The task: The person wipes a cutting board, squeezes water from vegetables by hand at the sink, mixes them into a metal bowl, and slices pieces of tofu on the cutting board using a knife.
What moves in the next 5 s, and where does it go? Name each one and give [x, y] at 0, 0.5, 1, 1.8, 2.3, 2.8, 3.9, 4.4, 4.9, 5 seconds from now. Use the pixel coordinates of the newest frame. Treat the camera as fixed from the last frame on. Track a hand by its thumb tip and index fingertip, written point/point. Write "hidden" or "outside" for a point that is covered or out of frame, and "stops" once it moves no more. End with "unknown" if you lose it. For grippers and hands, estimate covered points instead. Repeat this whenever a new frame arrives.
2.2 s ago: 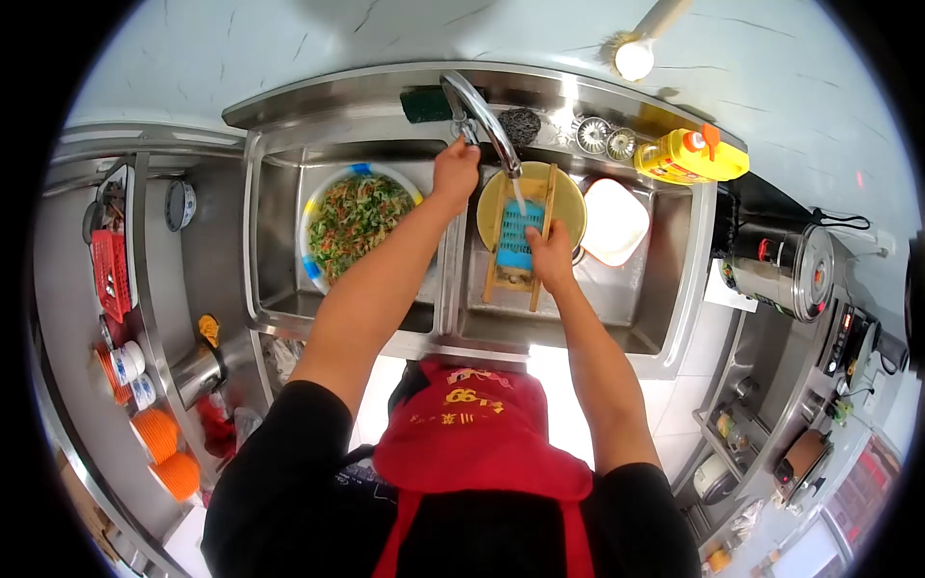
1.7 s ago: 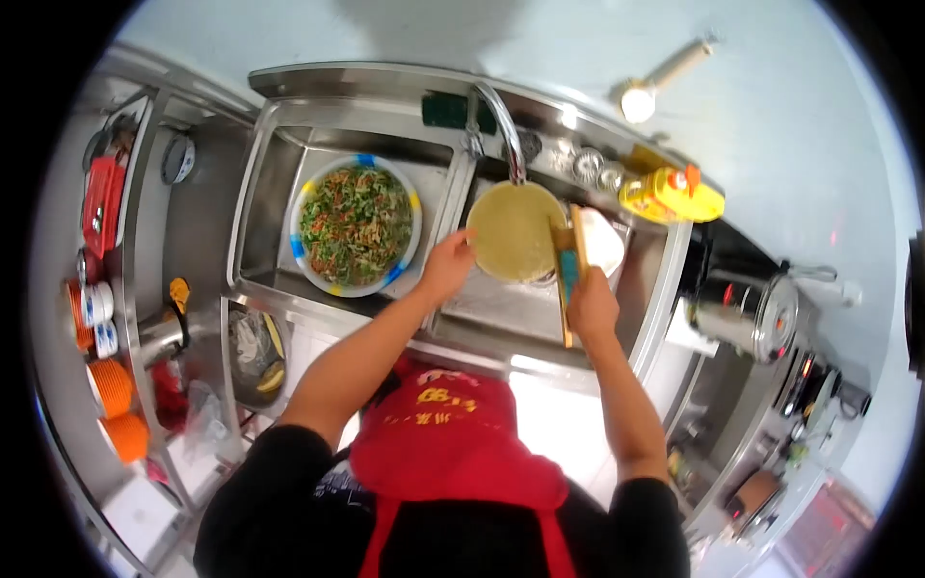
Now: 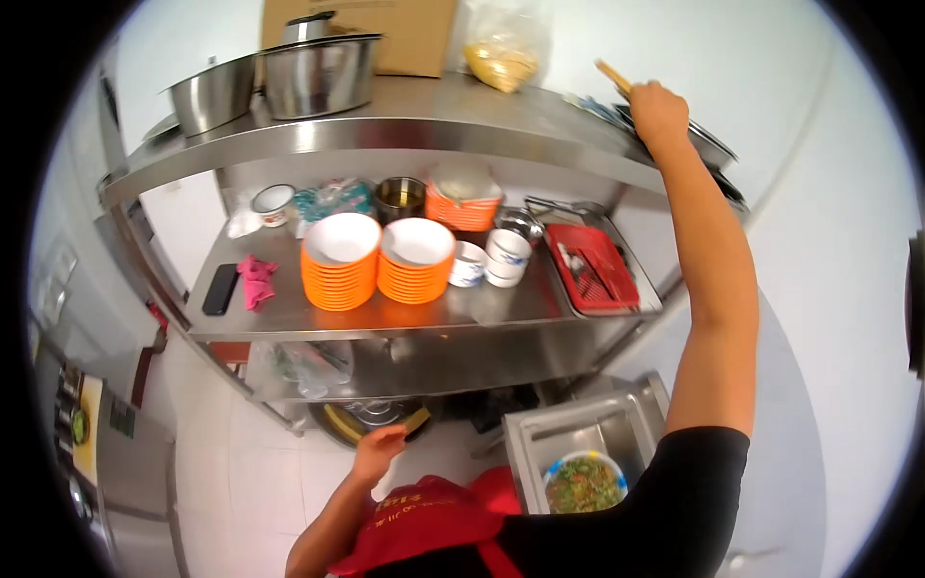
left hand: [401, 445]/[403, 430] [285, 474]/[281, 461] [156, 502]/[156, 495] [95, 454]/[92, 451] [95, 439]/[94, 434] [71, 424]/[70, 422] [70, 433]/[69, 435] unknown
right hand: [646, 100]/[648, 99] [635, 113]/[642, 105] [323, 451]/[328, 445] [98, 409]/[96, 412] [72, 401]/[71, 400] [82, 405]/[87, 407] [82, 405]/[85, 406] [75, 402]/[77, 405] unknown

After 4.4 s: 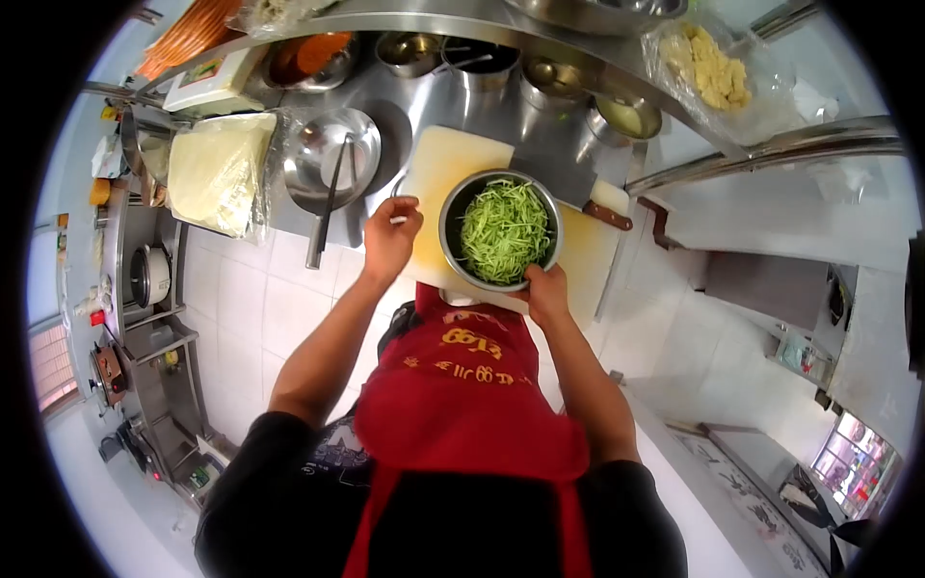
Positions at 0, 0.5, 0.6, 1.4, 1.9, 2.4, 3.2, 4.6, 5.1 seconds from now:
metal bowl of shredded cucumber: [502, 231] [448, 194] [412, 182] outside outside outside stops
cleaver with wooden handle: [567, 188] [567, 188] [567, 188] [567, 188] [567, 188] [567, 188] [561, 185] [513, 234] [509, 230]
left hand: [414, 213]/[413, 204] [334, 213]/[335, 205] [319, 206]/[319, 198] [270, 226]/[268, 218] [291, 231]/[289, 222] [360, 241]/[355, 235] [426, 267]/[424, 261] [557, 120]/[553, 124] [361, 348]/[359, 351]
right hand: [529, 274]/[529, 257] [495, 233]/[489, 217] [474, 212]/[471, 196] outside outside outside [601, 228]/[610, 205] [511, 283]/[522, 273] [513, 288]/[529, 281]

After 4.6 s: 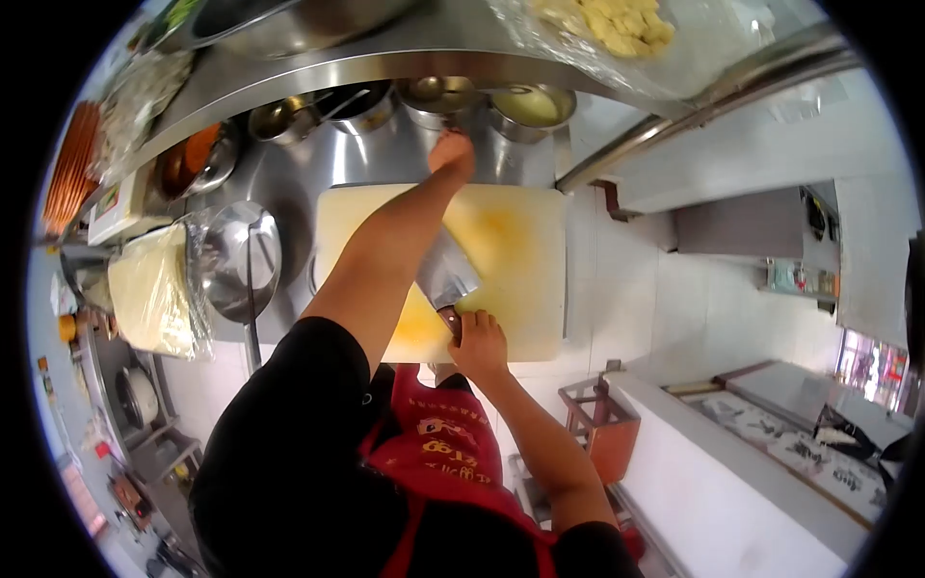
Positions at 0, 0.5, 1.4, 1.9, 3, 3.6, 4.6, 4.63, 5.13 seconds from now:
cleaver with wooden handle: [445, 280] [450, 266] [449, 561] outside [466, 550] outside outside outside [394, 481]
yellow cloth: hidden hidden outside outside hidden outside outside outside [371, 555]
left hand: [458, 134]/[456, 140] [332, 444]/[332, 447] [406, 533]/[412, 526] outside outside outside outside outside [366, 566]/[361, 560]
right hand: [459, 337]/[467, 323] [459, 346]/[474, 333] outside outside outside outside outside outside [381, 571]/[380, 564]

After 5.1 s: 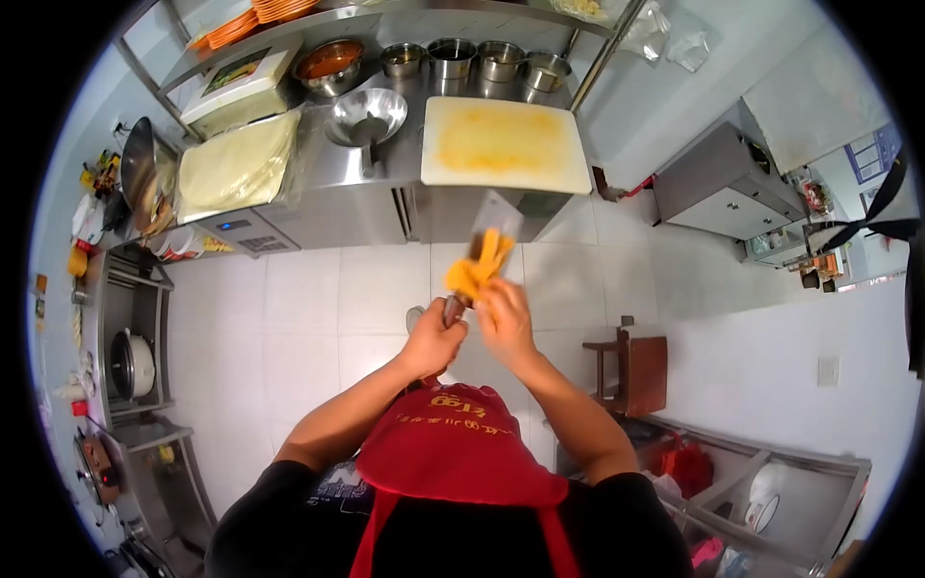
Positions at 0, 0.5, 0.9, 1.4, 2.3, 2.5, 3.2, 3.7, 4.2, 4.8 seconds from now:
cleaver with wooden handle: [488, 240] [375, 138] [368, 119] [367, 113] [384, 112] [386, 106] [364, 126] [396, 121] [497, 128] [485, 139]
yellow cloth: [478, 266] [579, 142] [488, 100] [550, 117] [445, 176] [467, 192] [438, 218] [538, 127] [616, 178] [519, 92]
left hand: [460, 317]/[453, 311] [378, 173]/[375, 172] [393, 153]/[387, 154] [392, 144]/[386, 147] [411, 143]/[404, 145] [415, 141]/[409, 141] [398, 161]/[391, 161] [423, 151]/[417, 151] [501, 144]/[498, 152] [493, 153]/[493, 161]
right hand: [487, 296]/[487, 283] [577, 147]/[577, 151] [482, 109]/[480, 113] [558, 123]/[557, 121] [455, 188]/[453, 185] [470, 184]/[467, 184] [434, 211]/[434, 214] [552, 128]/[554, 124] [614, 162]/[619, 169] [529, 99]/[523, 98]

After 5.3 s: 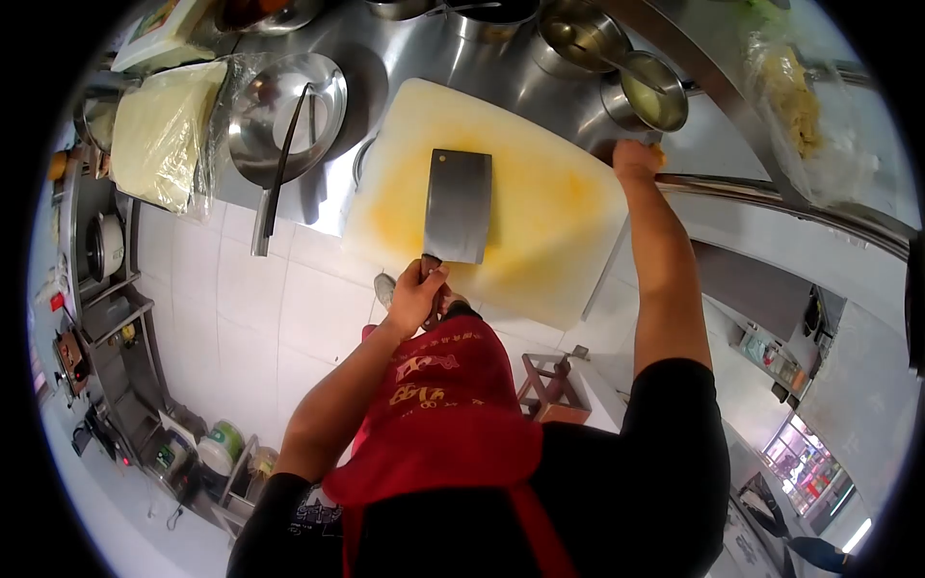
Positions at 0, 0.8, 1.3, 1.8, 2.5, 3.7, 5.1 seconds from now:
cleaver with wooden handle: [457, 215] [463, 217] [513, 213] [520, 209] stops
yellow cloth: [655, 155] [610, 240] [576, 374] [552, 332] [556, 330] [305, 297] [364, 367]
left hand: [443, 269]/[439, 279] [460, 274]/[455, 278] [501, 270]/[494, 267] [358, 254]/[331, 237] [372, 258]/[344, 243] [296, 370]/[296, 364] [300, 376]/[303, 363]
right hand: [623, 153]/[625, 156] [604, 280]/[604, 278] [593, 377]/[593, 372] [574, 312]/[589, 309] [575, 308]/[594, 296] [311, 289]/[312, 275] [358, 370]/[362, 362]

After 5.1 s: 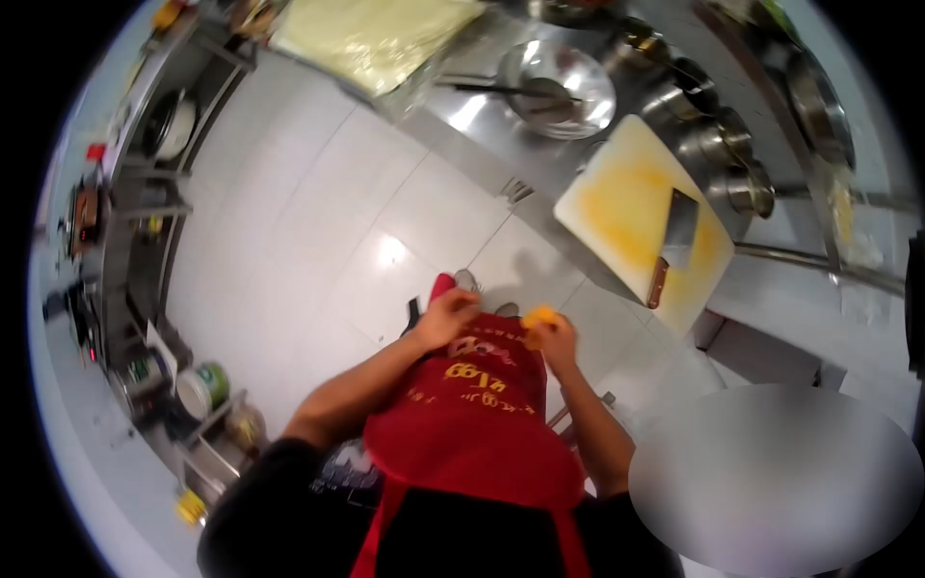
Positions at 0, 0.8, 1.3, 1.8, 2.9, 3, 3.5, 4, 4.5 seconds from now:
yellow cloth: [539, 322] [515, 471] [410, 523] [407, 576] hidden hidden hidden hidden hidden
left hand: [472, 310]/[472, 300] [519, 470]/[517, 470] [416, 527]/[419, 518] [362, 440]/[367, 431] [530, 288]/[534, 281] [533, 279]/[540, 272] [533, 264]/[543, 257] [540, 261]/[539, 257] [545, 295]/[540, 294]
right hand: [534, 323]/[534, 318] [532, 478]/[514, 470] [405, 521]/[416, 510] outside [536, 358]/[535, 358] [545, 338]/[545, 338] [548, 311]/[548, 311] [546, 313]/[546, 315] [560, 353]/[559, 355]

